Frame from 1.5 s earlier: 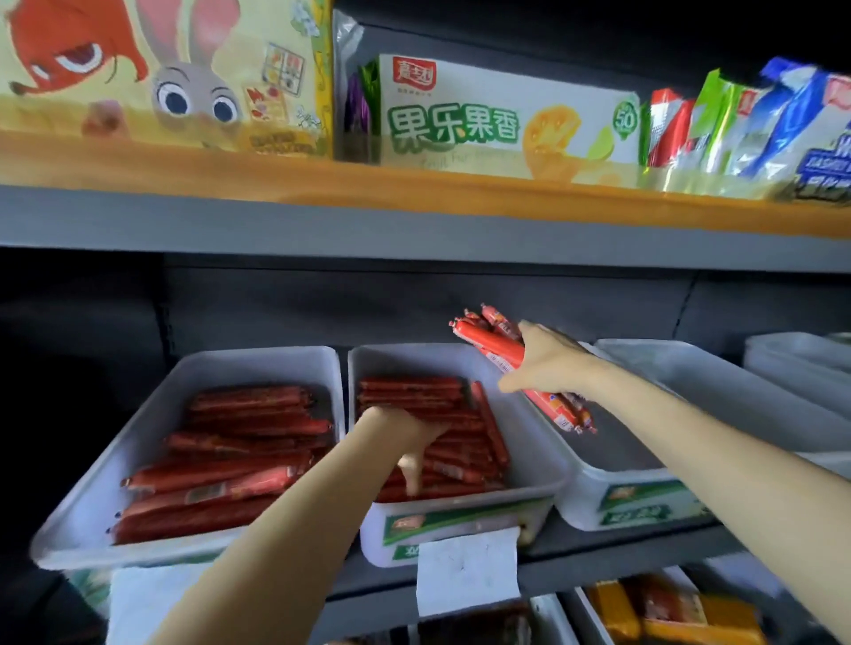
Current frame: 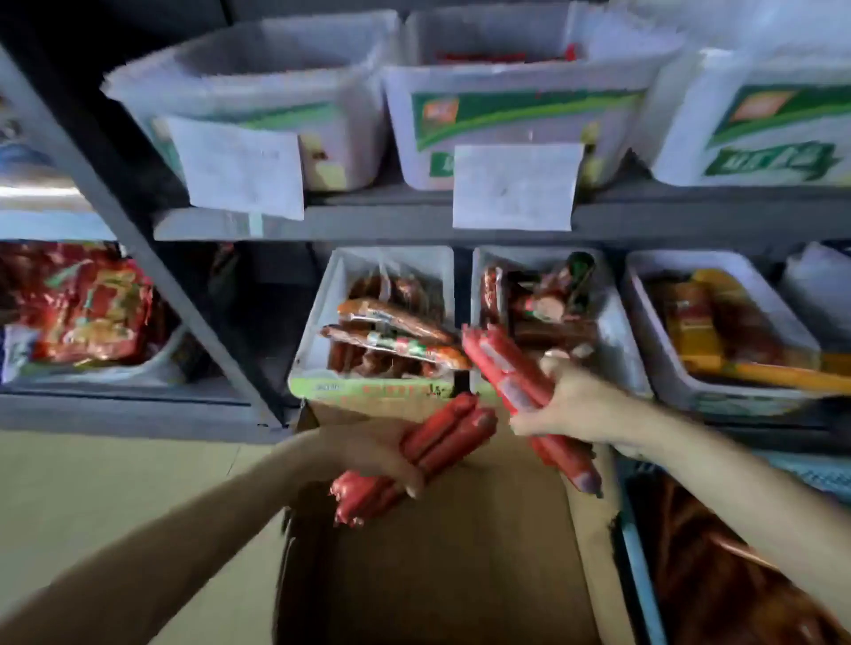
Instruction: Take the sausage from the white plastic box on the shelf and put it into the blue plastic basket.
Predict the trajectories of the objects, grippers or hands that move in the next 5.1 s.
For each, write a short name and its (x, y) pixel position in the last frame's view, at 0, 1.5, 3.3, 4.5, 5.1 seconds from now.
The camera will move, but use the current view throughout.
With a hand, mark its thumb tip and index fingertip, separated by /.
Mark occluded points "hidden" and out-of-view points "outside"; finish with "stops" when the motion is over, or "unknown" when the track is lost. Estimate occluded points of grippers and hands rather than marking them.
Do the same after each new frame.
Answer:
bunch of red sausages: hidden hidden hidden (510, 104) outside
bunch of red sausages: hidden hidden hidden (496, 144) (512, 121)
left hand: (424, 490)/(435, 458) (442, 47)/outside (434, 356)/(450, 321) (470, 163)/(489, 106) (469, 132)/(475, 101)
right hand: (506, 429)/(513, 399) (503, 108)/(490, 33) (505, 457)/(496, 434) (508, 132)/(495, 94) (594, 0)/outside

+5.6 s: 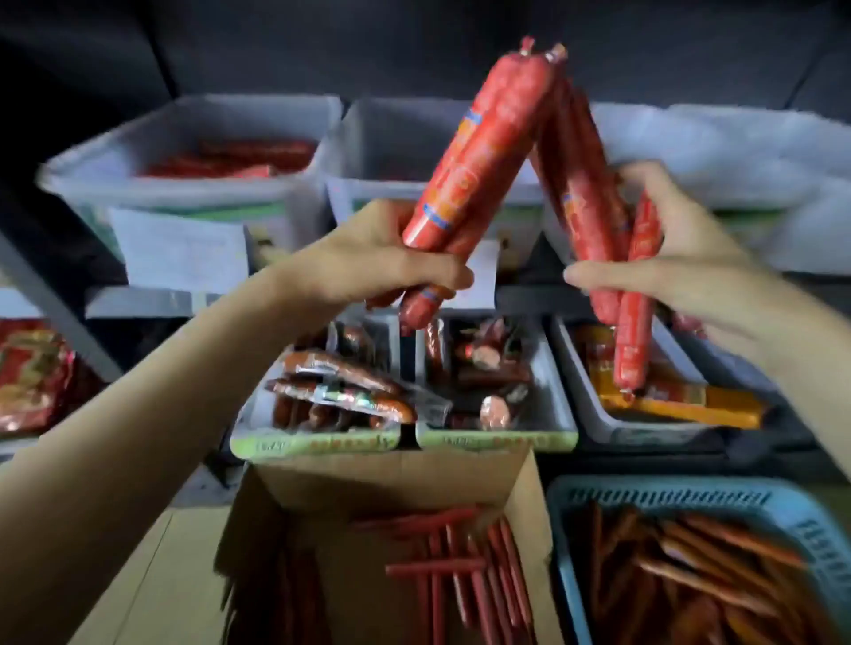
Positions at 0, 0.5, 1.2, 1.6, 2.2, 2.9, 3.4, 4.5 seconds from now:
bunch of red sausages: (598, 226) (463, 552) hidden hidden hidden hidden hidden hidden
bunch of red sausages: (472, 180) (375, 579) hidden hidden hidden hidden hidden hidden
bunch of red sausages: hidden hidden hidden hidden (444, 178) (444, 206) (435, 137) (429, 198)
left hand: (474, 282)/(451, 272) (384, 629)/(378, 584) (398, 415)/(412, 383) (383, 77)/(393, 32) (397, 132)/(386, 93) (388, 130)/(376, 107) (384, 115)/(371, 111) (387, 100)/(372, 107)
right hand: (562, 282)/(584, 197) (457, 609)/(455, 524) (488, 425)/(483, 392) (558, 114)/(546, 89) (478, 173)/(454, 177) (451, 223)/(466, 199) (434, 158)/(448, 143) (434, 240)/(405, 192)

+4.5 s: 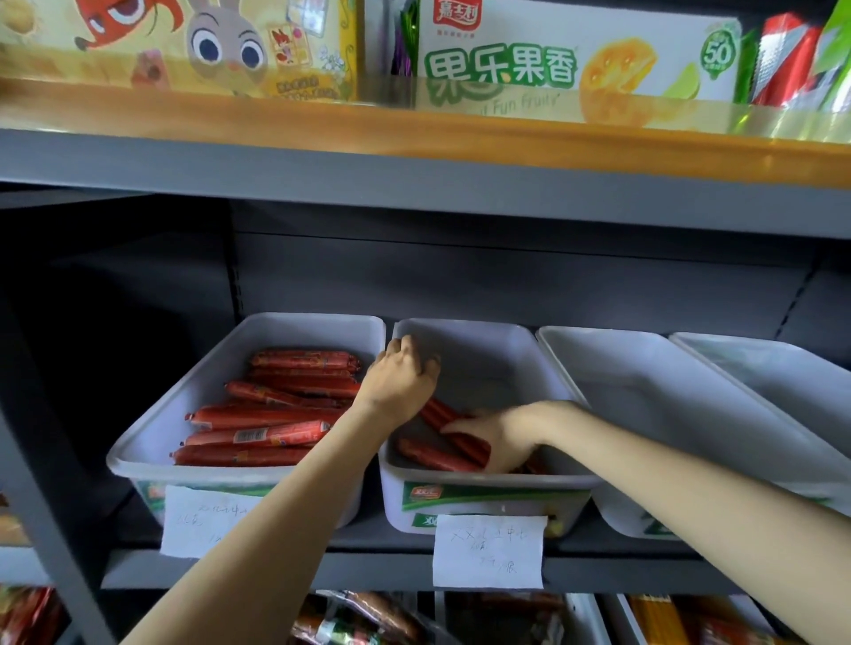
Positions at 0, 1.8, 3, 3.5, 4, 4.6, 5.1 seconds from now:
bunch of red sausages: (465, 439) outside hidden hidden hidden hidden hidden
single red sausage: hidden hidden (454, 411) (363, 363) (367, 356) (427, 359) outside
bunch of red sausages: hidden hidden (309, 420) (302, 415) (295, 404) (285, 338) outside
left hand: (431, 355)/(415, 353) outside (324, 389)/(320, 384) (320, 383)/(313, 385) (283, 441)/(301, 385) (318, 351)/(302, 330) outside
right hand: (470, 483)/(438, 420) outside (447, 421)/(442, 376) (357, 361)/(355, 362) (358, 358)/(346, 342) (422, 365)/(402, 345) outside

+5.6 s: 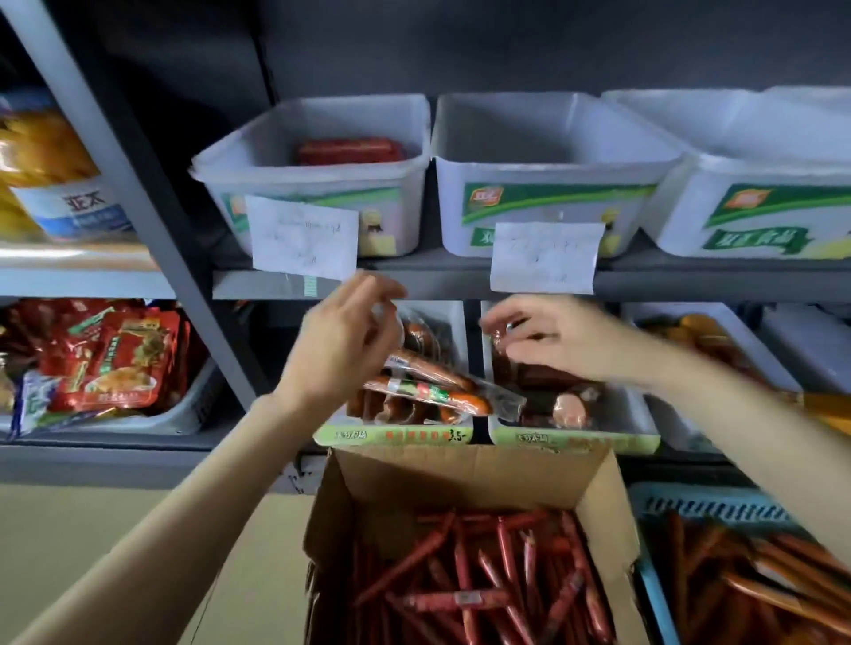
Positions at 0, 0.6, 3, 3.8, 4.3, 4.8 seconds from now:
bunch of red sausages: hidden hidden hidden hidden (352, 157) (358, 174)
left hand: (396, 307)/(403, 296) (346, 203)/(355, 171) (408, 467)/(419, 408) (320, 192)/(329, 141) (324, 226)/(340, 187) (324, 227)/(330, 186)
right hand: (503, 352)/(477, 330) (374, 163)/(353, 127) (509, 475)/(496, 436) (361, 103)/(348, 45) (360, 190)/(349, 143) (361, 207)/(354, 164)

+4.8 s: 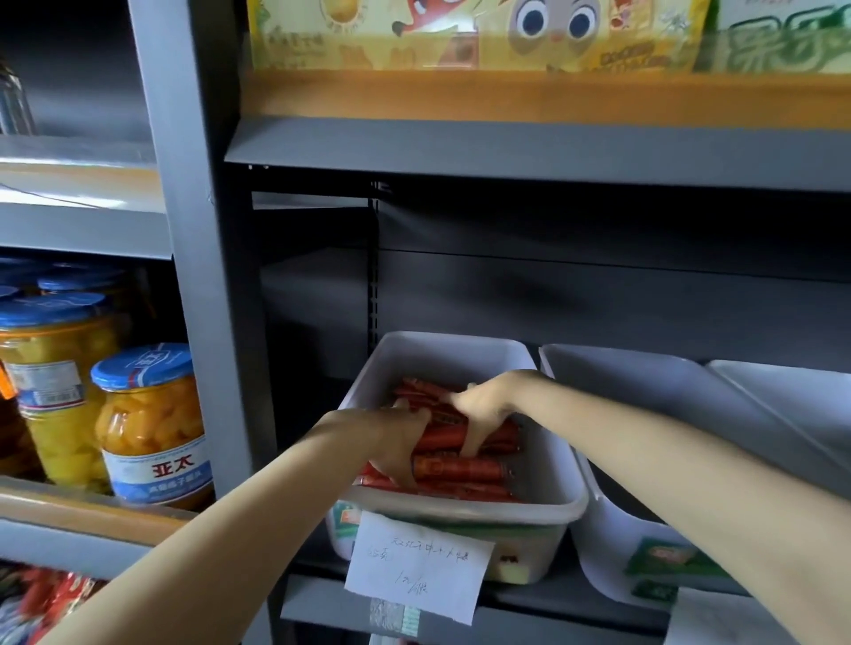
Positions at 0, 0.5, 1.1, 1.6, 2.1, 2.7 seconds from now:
bunch of red sausages: (452, 415) (444, 404) (585, 338) outside hidden hidden
bunch of red sausages: (425, 465) (412, 456) (452, 352) outside hidden hidden
left hand: (418, 491)/(424, 432) (403, 485)/(416, 426) (468, 398)/(440, 354) outside outside (498, 412)/(476, 357)
right hand: (457, 461)/(445, 397) (468, 379)/(444, 366) (635, 357)/(612, 292) outside outside (574, 448)/(558, 399)

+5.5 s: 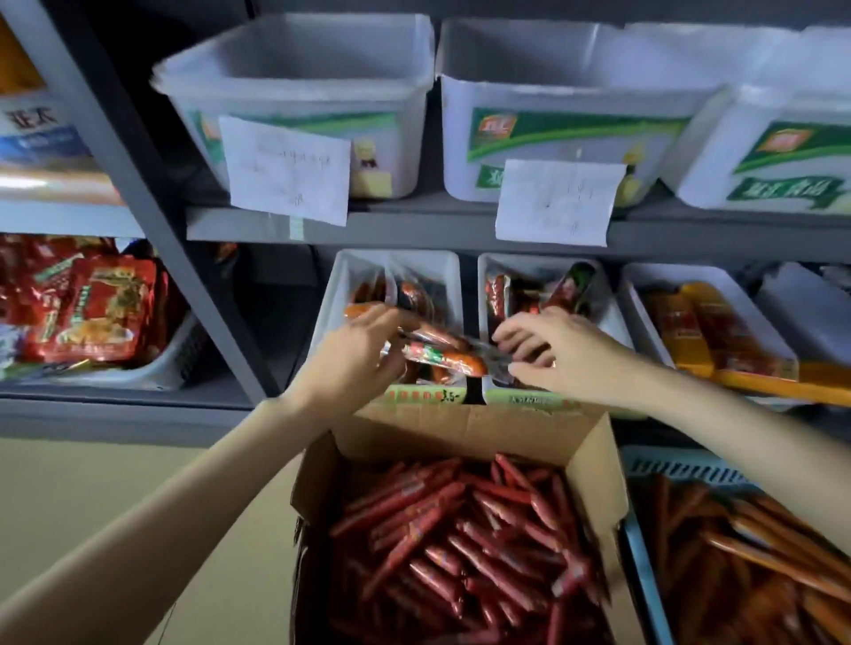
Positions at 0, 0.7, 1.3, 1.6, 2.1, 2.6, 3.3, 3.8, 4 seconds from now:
white plastic box with green label: (303, 106) (319, 74) (321, 50) (294, 51) (282, 68) (296, 101) (296, 101) (292, 55) (279, 19)
white plastic box with green label: (565, 113) (565, 113) (565, 113) (565, 113) (565, 113) (565, 113) (565, 113) (569, 80) (572, 56)
bunch of red sausages: hidden (326, 169) (318, 178) (333, 27) outside (527, 19) hidden hidden hidden
left hand: (401, 336)/(411, 323) (283, 82)/(291, 78) (246, 63)/(260, 71) outside/(243, 32) (338, 58)/(296, 125) (302, 89)/(324, 91) (414, 339)/(429, 316) (421, 104)/(354, 153) (419, 148)/(351, 194)
right hand: (506, 372)/(488, 350) (329, 139)/(337, 151) (325, 187)/(323, 193) (355, 36)/(367, 41) (509, 15)/(500, 23) (555, 78)/(540, 64) (557, 345)/(534, 323) (518, 123)/(549, 148) (517, 151)/(538, 159)

